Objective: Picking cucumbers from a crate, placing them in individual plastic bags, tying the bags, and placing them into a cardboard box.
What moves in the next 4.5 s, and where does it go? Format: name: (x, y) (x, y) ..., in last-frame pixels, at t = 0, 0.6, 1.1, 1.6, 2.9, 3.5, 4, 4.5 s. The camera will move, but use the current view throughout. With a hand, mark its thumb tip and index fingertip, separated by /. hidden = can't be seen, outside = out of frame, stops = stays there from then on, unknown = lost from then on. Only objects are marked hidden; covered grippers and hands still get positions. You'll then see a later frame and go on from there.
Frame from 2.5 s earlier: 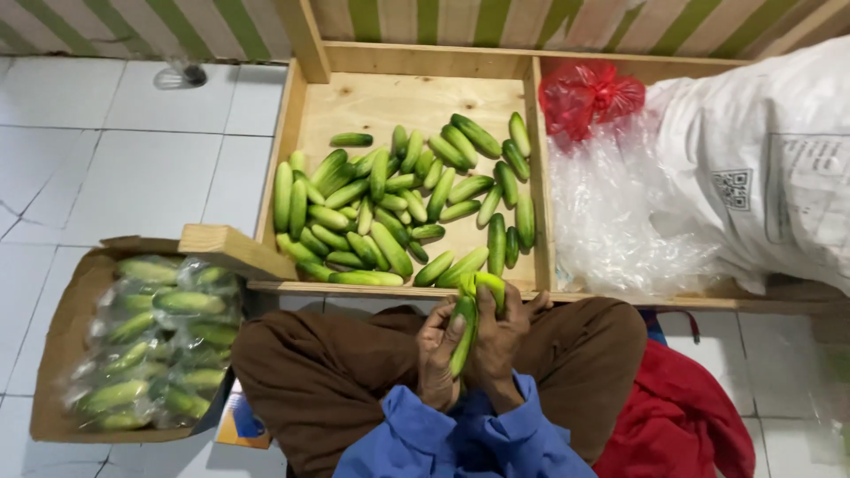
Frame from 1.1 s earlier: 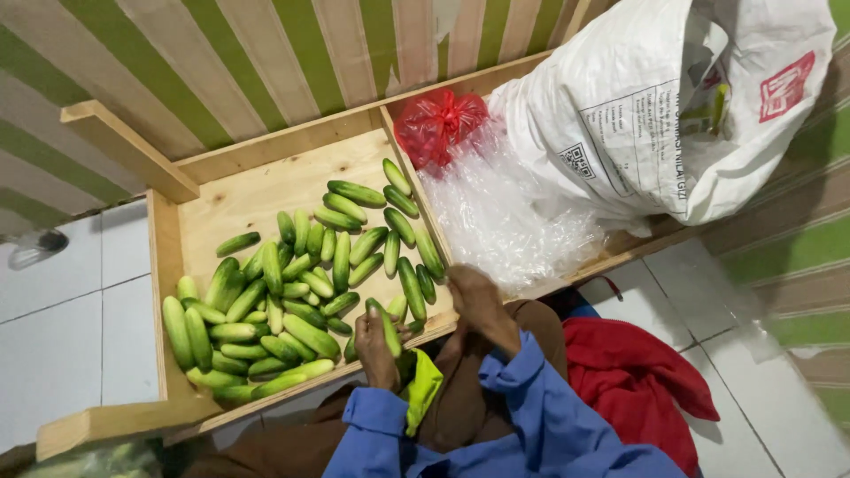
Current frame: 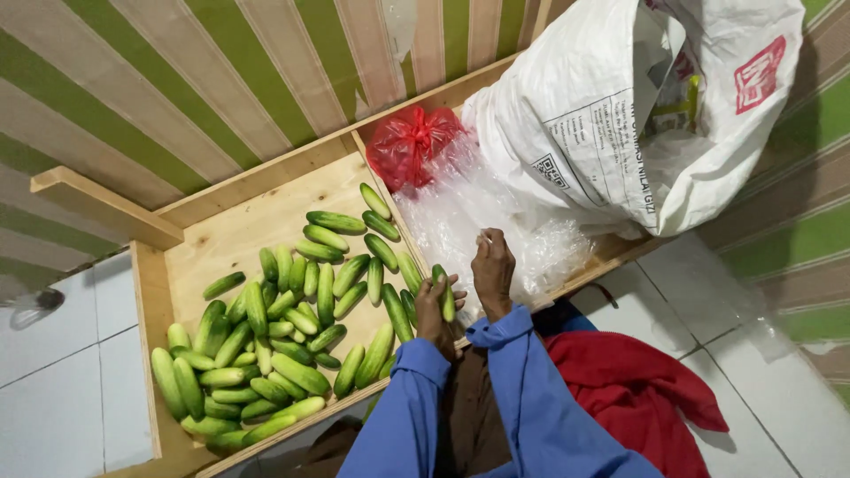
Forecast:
green cucumber: (444, 293) (423, 335) (336, 356) (316, 388) (339, 420) (372, 394) (369, 403) (362, 422)
clear plastic bag: (483, 239) (459, 251) (368, 346) (318, 368) (282, 432) (301, 416) (312, 401) (313, 418)
left hand: (444, 276)/(446, 278) (409, 314)/(423, 308) (315, 349)/(326, 331) (309, 375)/(311, 360) (294, 431)/(269, 427) (318, 430)/(318, 423) (313, 426)/(310, 416) (301, 425)/(301, 419)
right hand: (483, 240)/(483, 234) (490, 270)/(483, 256) (422, 343)/(415, 342) (322, 416)/(323, 373) (302, 420)/(300, 407) (337, 412)/(343, 386) (349, 412)/(349, 397) (344, 413)/(348, 401)

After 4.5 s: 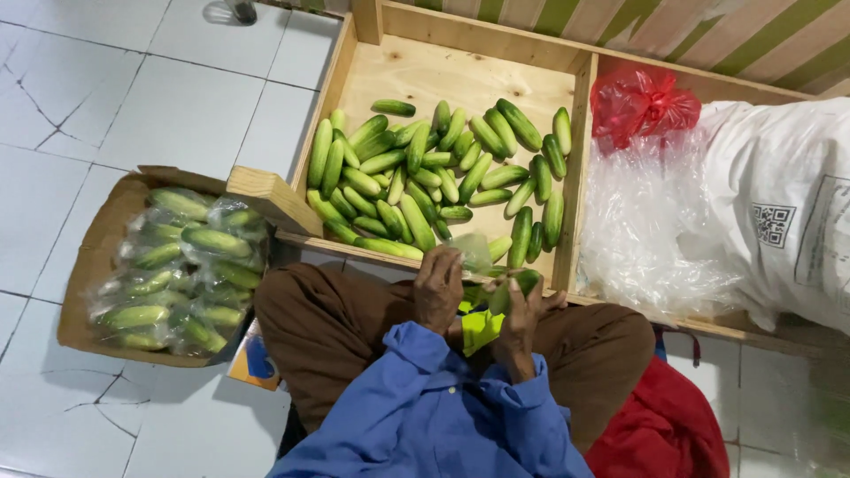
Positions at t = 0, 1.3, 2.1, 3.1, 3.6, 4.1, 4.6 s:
green cucumber: (513, 289) (465, 279) (461, 257) (477, 262) (488, 262) (487, 263) (478, 280)
clear plastic bag: (471, 259) (455, 246) (459, 255) (477, 260) (488, 261) (487, 261) (480, 278)
left hand: (457, 256)/(458, 253) (464, 281)/(467, 275) (446, 283)/(453, 272) (466, 253)/(467, 251) (465, 249)/(470, 248) (476, 244)/(468, 250) (460, 245)/(470, 239)
right hand: (504, 273)/(509, 266) (474, 306)/(478, 281) (483, 295)/(480, 285) (490, 279)/(528, 236) (505, 255)/(510, 242) (506, 256)/(506, 248) (492, 276)/(509, 235)

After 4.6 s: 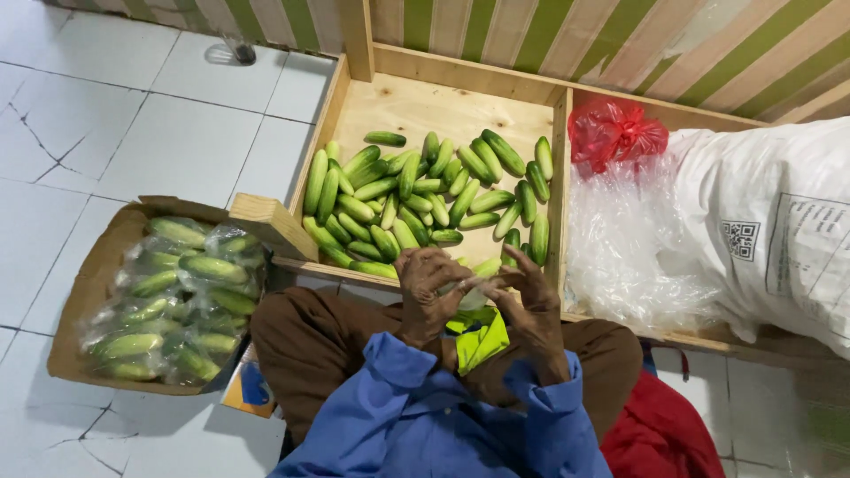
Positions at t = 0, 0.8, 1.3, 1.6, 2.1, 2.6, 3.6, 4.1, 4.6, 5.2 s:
green cucumber: (473, 295) (478, 304) (476, 309) (474, 308) (459, 322) (456, 325) (462, 288) (465, 272) (456, 275) (442, 272)
clear plastic bag: (474, 292) (481, 300) (477, 303) (475, 298) (458, 320) (460, 320) (475, 313) (465, 268) (457, 285) (444, 276)
left hand: (455, 261)/(464, 256) (462, 277)/(464, 276) (485, 289)/(480, 288) (476, 286)/(473, 282) (486, 312)/(488, 274) (479, 312)/(486, 310) (487, 300)/(488, 306) (437, 261)/(458, 270) (455, 292)/(464, 299) (456, 277)/(452, 270)
right hand: (486, 291)/(500, 251) (491, 292)/(495, 285) (477, 285)/(498, 287) (490, 294)/(492, 289) (481, 319)/(483, 288) (483, 314)/(481, 302) (485, 305)/(489, 295) (475, 251)/(477, 245) (466, 320)/(468, 312) (457, 308)/(458, 303)

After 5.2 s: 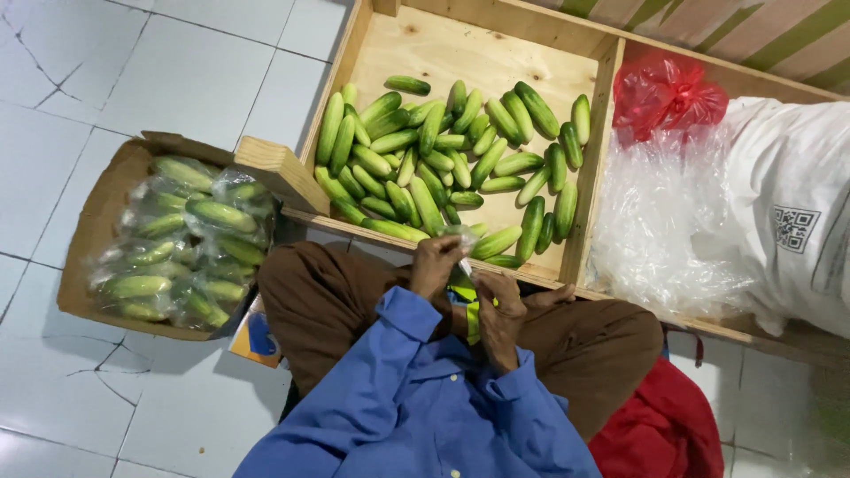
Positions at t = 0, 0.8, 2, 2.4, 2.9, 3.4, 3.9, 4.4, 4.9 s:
green cucumber: (458, 243) (465, 259) (470, 264) (468, 261) (456, 255) (459, 254) (459, 260) (461, 263) (439, 258)
clear plastic bag: (460, 247) (464, 253) (470, 259) (468, 254) (456, 248) (458, 248) (458, 253) (460, 256) (437, 250)
left hand: (472, 249)/(469, 241) (462, 240)/(460, 234) (471, 242)/(469, 232) (460, 234)/(461, 229) (449, 232)/(452, 238) (452, 231)/(450, 229) (457, 243)/(452, 240) (454, 241)/(451, 240) (427, 245)/(429, 241)
right hand: (472, 282)/(473, 277) (470, 240)/(469, 235) (474, 237)/(470, 240) (466, 244)/(463, 239) (460, 245)/(462, 233) (464, 240)/(466, 240) (460, 234)/(462, 240) (455, 240)/(461, 241) (436, 238)/(433, 230)

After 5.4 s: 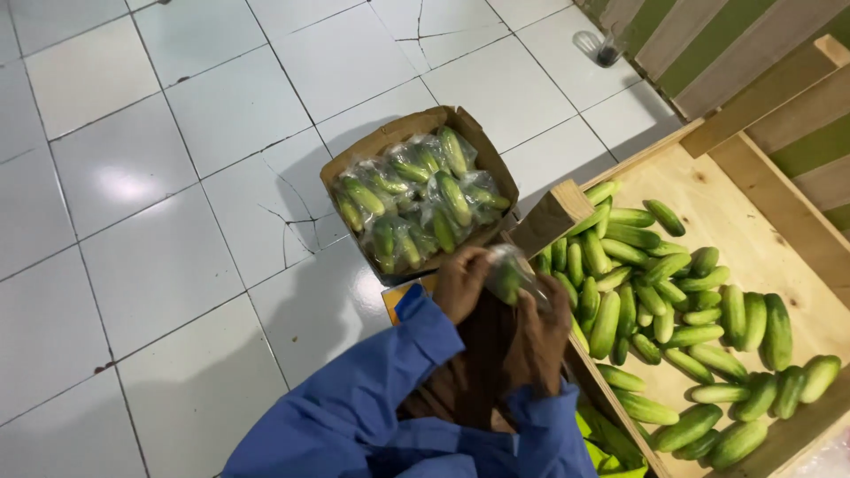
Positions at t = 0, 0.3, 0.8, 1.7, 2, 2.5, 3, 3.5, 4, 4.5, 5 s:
green cucumber: (507, 279) (445, 236) (420, 218) (419, 215) (432, 229) (427, 220) stops
yellow-green cloth: (604, 445) (604, 445) (604, 445) (604, 445) (604, 445) (604, 445) (604, 445) (604, 445) (604, 445) (591, 455) outside
clear plastic bag: (509, 275) (445, 236) (420, 218) (419, 215) (432, 229) (427, 220) stops
green cucumber: (588, 299) (588, 299) (588, 299) (588, 299) (588, 299) (588, 299) (601, 294) (617, 307) (641, 364) (625, 394) (644, 403)
left hand: (489, 256)/(490, 257) (418, 216)/(419, 222) (397, 196)/(396, 202) (388, 199)/(392, 198) (417, 212)/(420, 207) (557, 297)/(560, 295) (612, 302)/(594, 279) (607, 310)/(611, 297) (627, 370)/(639, 347) (637, 390)/(639, 377) (651, 389)/(655, 403)
right hand: (515, 291)/(537, 274) (450, 251)/(475, 227) (429, 245)/(440, 207) (422, 247)/(429, 226) (457, 238)/(454, 223) (552, 319)/(564, 300) (587, 328)/(609, 311) (626, 318)/(622, 314) (651, 383)/(655, 377) (605, 457)/(628, 462) outside

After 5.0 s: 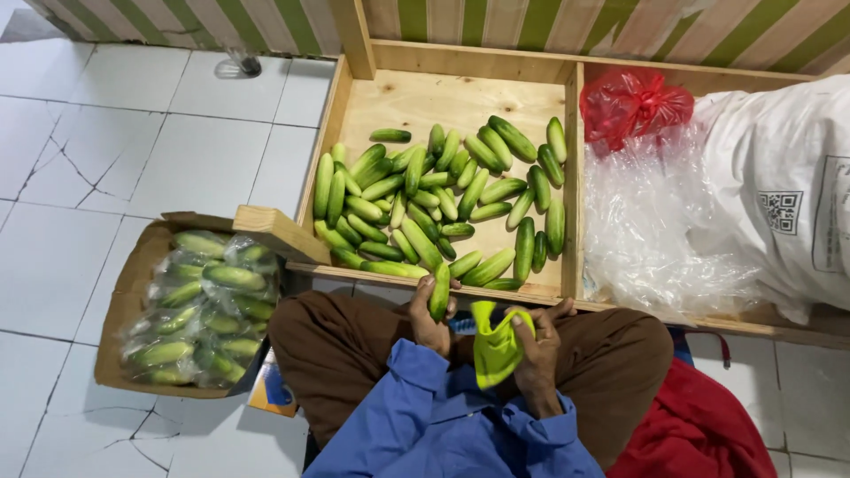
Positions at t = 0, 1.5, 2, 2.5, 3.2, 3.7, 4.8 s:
yellow-green cloth: (497, 344) (475, 308) (500, 297) (475, 295) (496, 340) (509, 328) (518, 322)
green cucumber: (440, 289) (469, 305) (482, 311) (474, 300) (488, 298) (489, 283) (531, 263)
left hand: (432, 278)/(444, 283) (459, 289)/(465, 288) (474, 294)/(484, 284) (466, 292)/(480, 274) (472, 274)/(490, 287) (491, 286)/(487, 277) (558, 254)/(545, 251)
right hand: (516, 318)/(516, 324) (480, 330)/(476, 310) (503, 287)/(504, 272) (478, 306)/(462, 308) (485, 305)/(496, 315) (511, 287)/(512, 303) (625, 228)/(662, 215)

